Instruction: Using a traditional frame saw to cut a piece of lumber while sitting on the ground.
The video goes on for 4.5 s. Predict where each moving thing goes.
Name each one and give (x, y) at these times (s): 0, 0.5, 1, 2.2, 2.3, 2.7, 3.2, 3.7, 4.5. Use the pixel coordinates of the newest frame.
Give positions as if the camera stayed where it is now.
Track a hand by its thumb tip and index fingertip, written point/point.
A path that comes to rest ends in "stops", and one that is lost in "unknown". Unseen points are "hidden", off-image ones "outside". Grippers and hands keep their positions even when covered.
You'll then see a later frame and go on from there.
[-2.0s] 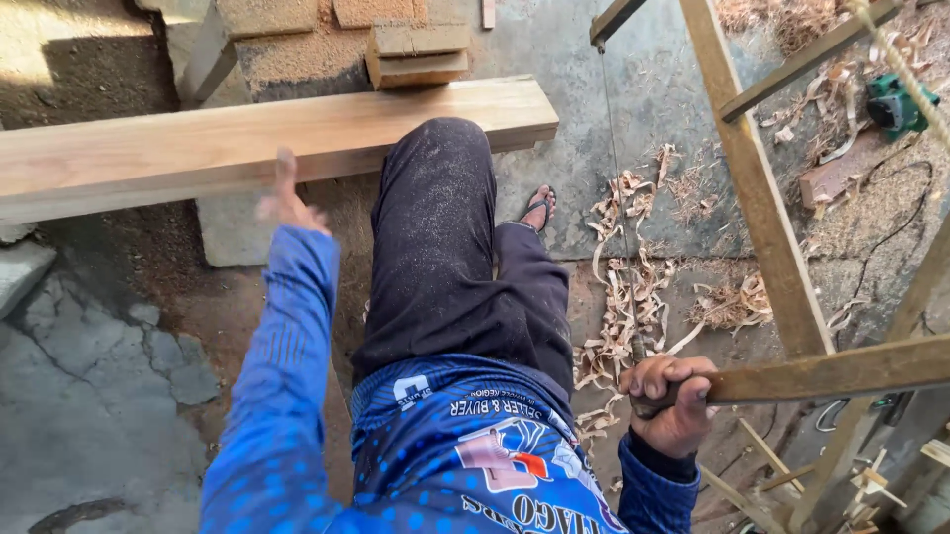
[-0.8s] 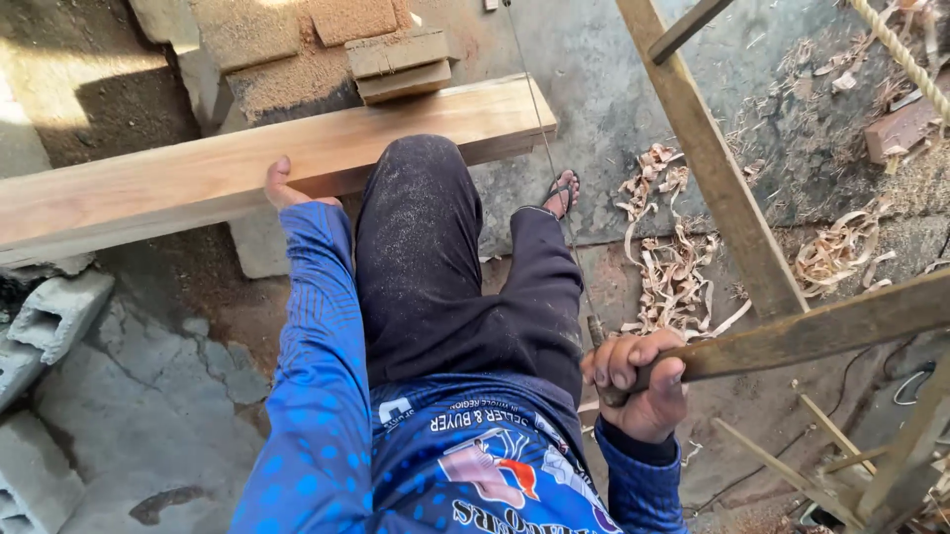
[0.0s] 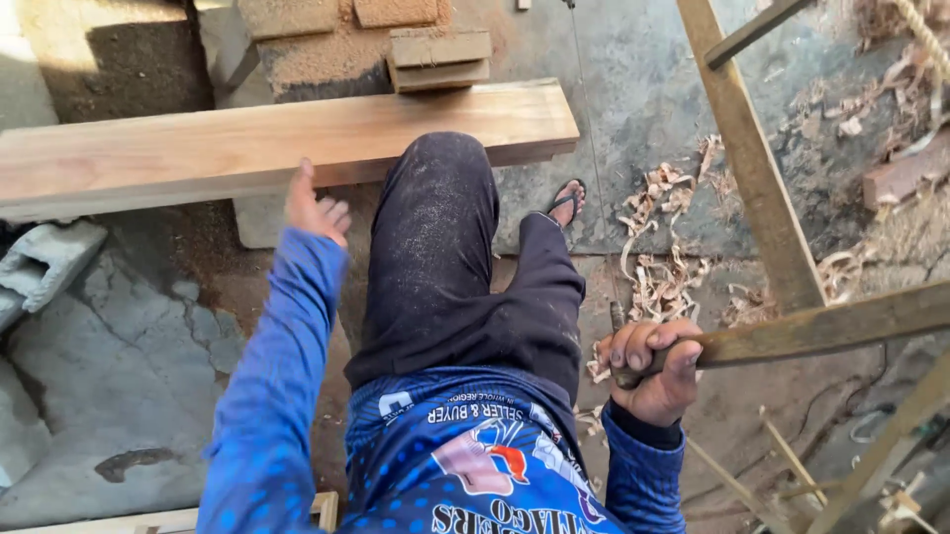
wooden frame saw: (735, 111) (764, 133) (747, 118) (713, 85) (705, 74) (717, 108) (701, 82) (696, 61) (712, 103)
left hand: (301, 164)/(309, 168) outside (537, 84)/(529, 79) (542, 83)/(529, 89) (542, 82)/(530, 89) (536, 85)/(522, 89) (540, 85)/(521, 93) (548, 88)/(535, 87) (393, 146)/(396, 112)
right hand: (703, 357)/(663, 344) (715, 322)/(671, 316) (719, 268)/(680, 270) (702, 231)/(667, 233) (689, 201)/(653, 204) (729, 281)/(686, 283) (701, 225)/(663, 229) (668, 140)/(631, 152) (668, 273)/(685, 285)

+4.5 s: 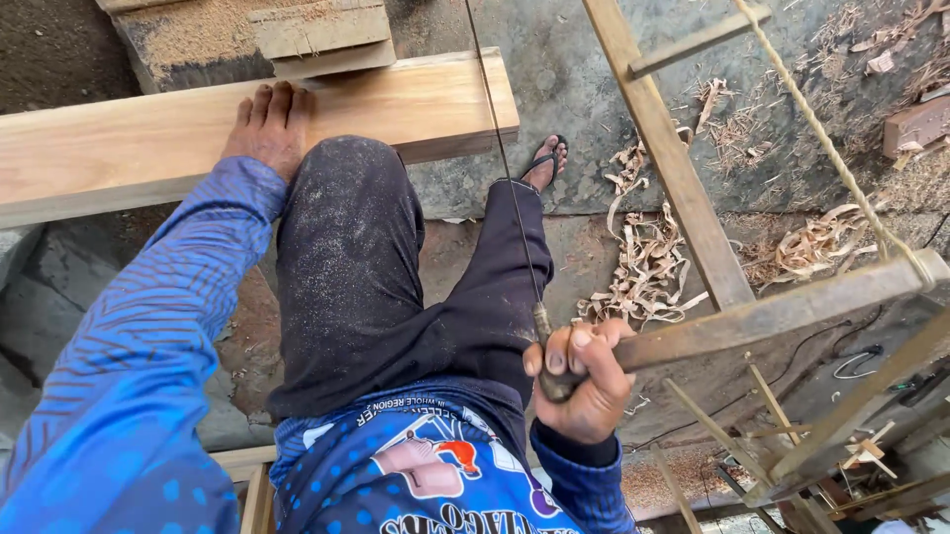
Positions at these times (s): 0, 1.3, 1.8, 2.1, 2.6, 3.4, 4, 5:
wooden frame saw: (653, 119) (650, 104) (652, 119) (636, 62) (634, 70) (639, 73) (632, 50) (643, 93)
right hand: (586, 329)/(605, 342) (587, 309)/(603, 328) (593, 333)/(607, 348) (544, 183)/(560, 203) (551, 197)/(566, 216) (549, 206)/(566, 221) (537, 166)/(550, 182) (567, 287)/(586, 297)

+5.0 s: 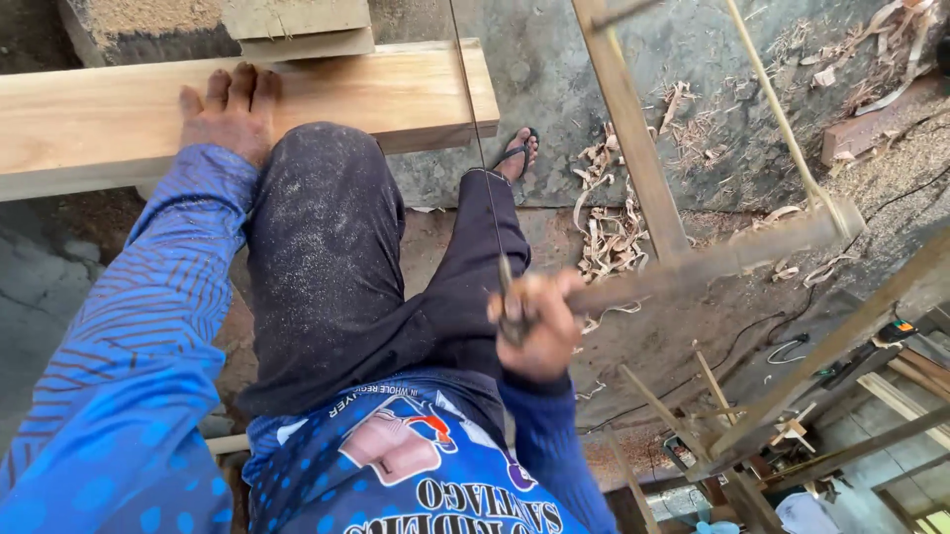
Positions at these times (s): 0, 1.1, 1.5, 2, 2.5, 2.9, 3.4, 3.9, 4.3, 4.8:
wooden frame saw: (620, 96) (632, 118) (609, 76) (633, 106) (632, 89) (608, 26) (609, 2) (618, 11) (635, 67) (615, 35)
left hand: (260, 108)/(260, 83) (272, 109)/(264, 76) (265, 106)/(264, 84) (263, 108)/(260, 85) (284, 106)/(259, 66) (263, 108)/(259, 80) (270, 103)/(266, 76) (271, 110)/(268, 82) (275, 116)/(270, 90) (290, 121)/(274, 86)
right hand: (542, 283)/(560, 293) (549, 325)/(567, 327) (527, 204)/(541, 210) (549, 322)/(572, 326) (551, 326)/(572, 330) (513, 154)/(530, 165) (521, 156)/(536, 172) (522, 248)/(536, 250) (560, 321)/(584, 322) (554, 255)/(568, 275)

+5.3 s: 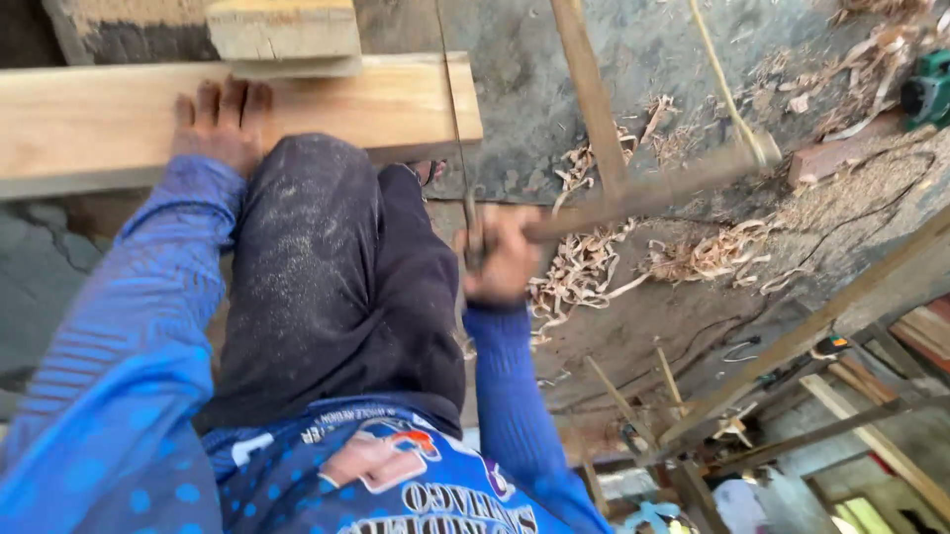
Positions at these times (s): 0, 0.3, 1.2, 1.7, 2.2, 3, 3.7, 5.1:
wooden frame saw: (586, 82) (591, 117) (589, 100) (585, 79) (573, 45) (599, 126) (593, 126) (577, 52)
left hand: (252, 126)/(250, 103) (256, 129)/(252, 104) (270, 126)/(252, 88) (264, 129)/(254, 103) (267, 131)/(254, 102) (256, 124)/(253, 95) (257, 134)/(254, 105) (269, 140)/(265, 108)
right hand: (496, 236)/(500, 245) (497, 321)/(507, 330) (517, 320)/(530, 330) (505, 267)/(512, 284) (492, 170)/(505, 185) (525, 342)/(536, 358) (521, 305)/(533, 319) (501, 178)/(512, 197)

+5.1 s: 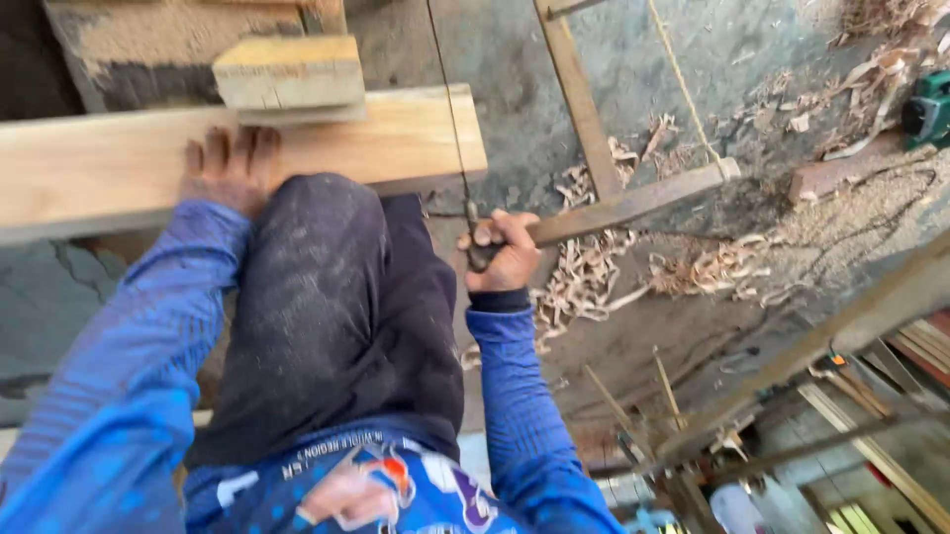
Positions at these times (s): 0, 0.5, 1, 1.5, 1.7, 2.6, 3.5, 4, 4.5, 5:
wooden frame saw: (576, 82) (578, 92) (609, 170) (610, 155) (697, 218) (493, 304) (494, 286) (490, 296) (489, 303) (494, 312)
long piece of lumber: (172, 166) (172, 166) (172, 166) (172, 166) (172, 166) (172, 166) (172, 166) (172, 166) (114, 154) (1, 229)
left hand: (268, 163)/(263, 132) (260, 161)/(262, 140) (263, 153)/(259, 131) (262, 152)/(259, 134) (270, 145)/(258, 121) (245, 428)/(234, 392) outside outside (86, 115)/(164, 111) (20, 247)/(15, 206)
right hand: (499, 206)/(510, 225) (506, 250)/(516, 266) (555, 377)/(558, 393) (557, 354)/(568, 367) (587, 396)/(600, 405) (454, 339)/(457, 336) (459, 319)/(465, 322) (458, 329)/(463, 327) (459, 334)/(468, 330) (461, 343)/(466, 339)

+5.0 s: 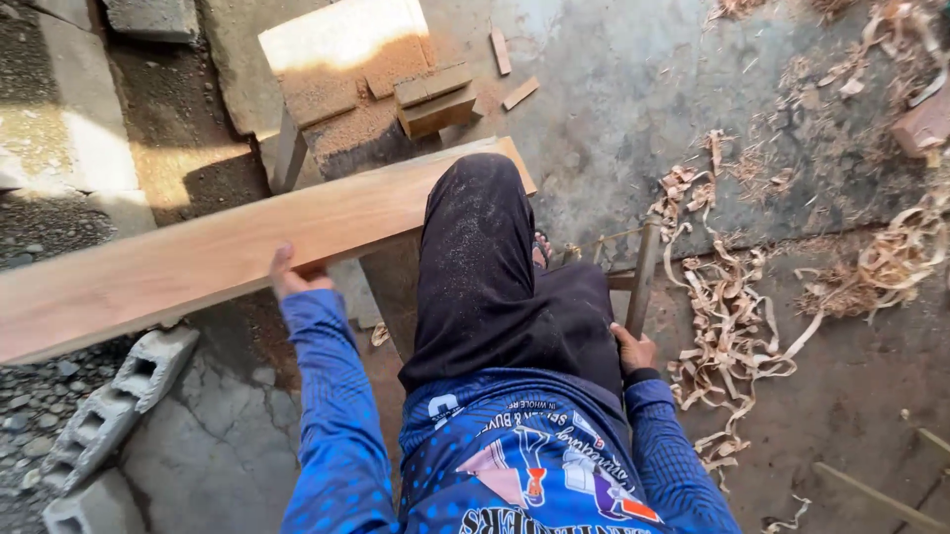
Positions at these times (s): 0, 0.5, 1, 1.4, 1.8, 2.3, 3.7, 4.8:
wooden frame saw: (632, 282) (629, 271) (631, 290) (632, 302) (634, 290) (695, 179) (666, 14) (656, 20)
long piece of lumber: (275, 240) (105, 226) (372, 162) (351, 165) (358, 178) (327, 174) (323, 173) (398, 86)
left hand: (284, 246)/(280, 236) (135, 255)/(11, 228) (386, 187)/(366, 156) (383, 181)/(380, 153) (393, 202)/(394, 153) (382, 192)/(383, 145) (386, 197)/(369, 148) unknown
right hand: (613, 324)/(618, 330) (614, 310)/(618, 316) (613, 335)/(616, 341) (615, 342)/(615, 350) (624, 335)/(624, 341) (684, 293)/(684, 310) (661, 192)/(667, 195) (663, 151)/(662, 161)

